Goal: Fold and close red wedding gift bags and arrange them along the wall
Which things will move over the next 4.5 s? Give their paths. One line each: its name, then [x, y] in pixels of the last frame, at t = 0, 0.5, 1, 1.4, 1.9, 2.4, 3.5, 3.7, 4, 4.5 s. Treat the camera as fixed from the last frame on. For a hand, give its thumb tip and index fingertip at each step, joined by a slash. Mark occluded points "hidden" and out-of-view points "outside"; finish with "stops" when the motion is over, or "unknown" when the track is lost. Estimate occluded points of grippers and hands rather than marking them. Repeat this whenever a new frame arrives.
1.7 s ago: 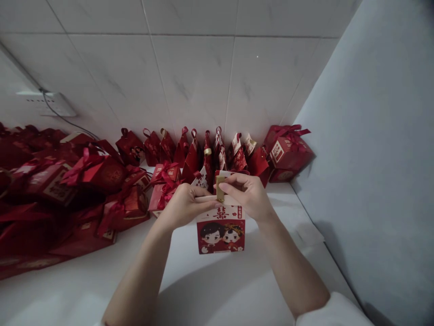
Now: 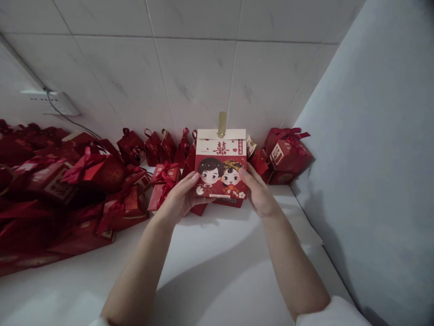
red and cream cartoon-couple gift bag with gold strap: [221, 166] [221, 167] [208, 162] [211, 167] [220, 168] [229, 164] [224, 159] [226, 168] [221, 168] [216, 169]
left hand: [200, 175]/[208, 172] [199, 174]/[209, 172] [194, 168]/[210, 168] [200, 175]/[209, 173] [208, 185]/[215, 165] [200, 177]/[205, 162] [200, 176]/[203, 158] [203, 181]/[210, 165] [200, 176]/[210, 171] [202, 175]/[207, 171]
right hand: [239, 169]/[231, 161] [237, 171]/[231, 162] [234, 179]/[227, 165] [221, 184]/[232, 155] [229, 177]/[222, 162] [237, 173]/[253, 150] [250, 165]/[236, 157] [255, 168]/[237, 161] [242, 174]/[230, 171] [232, 183]/[239, 171]

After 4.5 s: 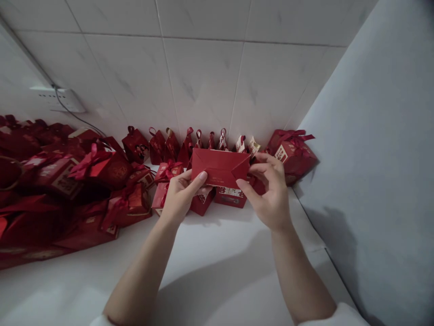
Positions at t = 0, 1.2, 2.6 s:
red and cream cartoon-couple gift bag with gold strap: [221, 168] [225, 176] [209, 172]
left hand: [208, 174]/[212, 170] [213, 176]/[216, 175] [204, 179]/[218, 187]
right hand: [238, 182]/[244, 170] [225, 194]/[230, 178] [244, 191]/[243, 170]

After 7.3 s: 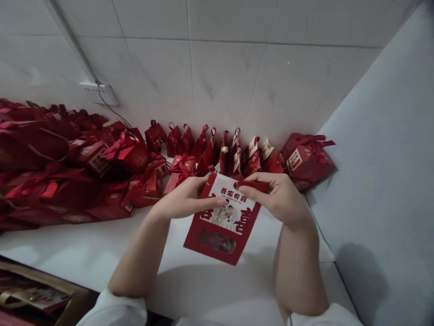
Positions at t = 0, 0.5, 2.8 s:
red gift bag with clear window and white wedding label: [222, 217] [210, 177] [243, 177]
left hand: [226, 202]/[232, 189] [187, 155]/[193, 155] [205, 186]/[215, 172]
right hand: [238, 189]/[238, 188] [233, 177]/[233, 158] [265, 215]/[257, 195]

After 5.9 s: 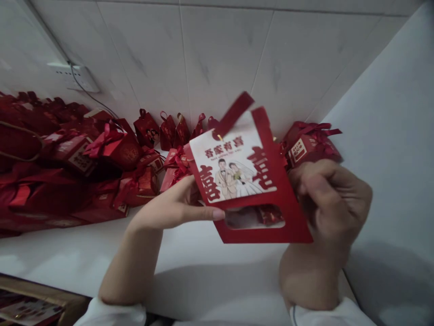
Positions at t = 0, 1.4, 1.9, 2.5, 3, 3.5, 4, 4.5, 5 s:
red gift bag with clear window and white wedding label: [245, 181] [222, 213] [226, 212] [227, 215] [227, 210] [223, 209] stops
left hand: [225, 214]/[232, 182] [202, 204]/[211, 200] [212, 196]/[220, 193] [227, 201]/[228, 201] [226, 197]/[225, 198] [218, 201]/[223, 199] [223, 201]/[221, 202] [222, 199]/[222, 200] [219, 198]/[214, 202]
right hand: [303, 175]/[306, 200] [244, 212]/[232, 201] [233, 189]/[229, 186] [234, 201]/[235, 198] [236, 195]/[236, 199] [234, 199]/[233, 200] [231, 200]/[231, 200] [230, 200]/[232, 199] [228, 196]/[227, 197]

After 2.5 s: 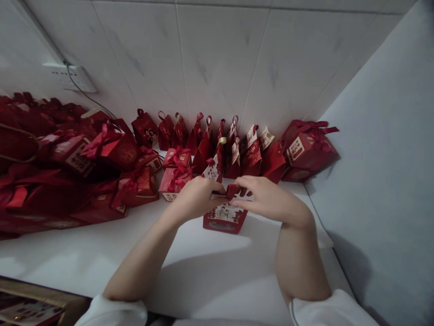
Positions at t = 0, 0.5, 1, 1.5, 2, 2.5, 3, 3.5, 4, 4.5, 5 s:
red gift bag with clear window and white wedding label: [226, 214] [226, 208] [222, 208] [221, 208] [222, 209] [220, 207] [223, 205] [243, 187] [244, 177] [228, 174] [231, 166]
left hand: [226, 200]/[226, 199] [225, 195]/[224, 196] [217, 200]/[222, 198] [222, 200]/[220, 201] [221, 198]/[221, 198] [217, 197]/[213, 200] [224, 194]/[219, 194] [229, 206]/[233, 176] [220, 169]/[224, 166] [204, 164]/[206, 161] [207, 161]/[209, 159]
right hand: [233, 200]/[234, 197] [235, 193]/[235, 197] [232, 197]/[232, 199] [230, 198]/[230, 199] [228, 199]/[230, 198] [227, 194]/[225, 195] [220, 177]/[227, 181] [276, 143]/[270, 152] [294, 141]/[289, 137] [270, 160]/[283, 149] [272, 147]/[281, 137]

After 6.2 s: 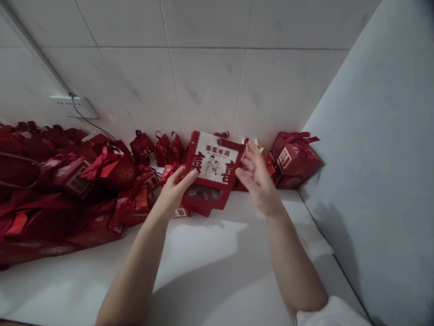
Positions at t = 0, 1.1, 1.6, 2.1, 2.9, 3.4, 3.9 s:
red gift bag with clear window and white wedding label: [212, 170] [219, 160] [222, 160] [215, 155] [215, 157] [209, 154] [222, 178]
left hand: [196, 170]/[197, 166] [196, 170]/[203, 165] [201, 173]/[207, 169] [198, 170]/[201, 160] [196, 173]/[210, 173] [180, 165]/[211, 192] [193, 172]/[232, 192]
right hand: [239, 173]/[249, 142] [247, 169]/[266, 137] [243, 169]/[246, 144] [240, 178]/[239, 146] [227, 183]/[243, 147] [222, 191]/[233, 157] [237, 181]/[238, 165]

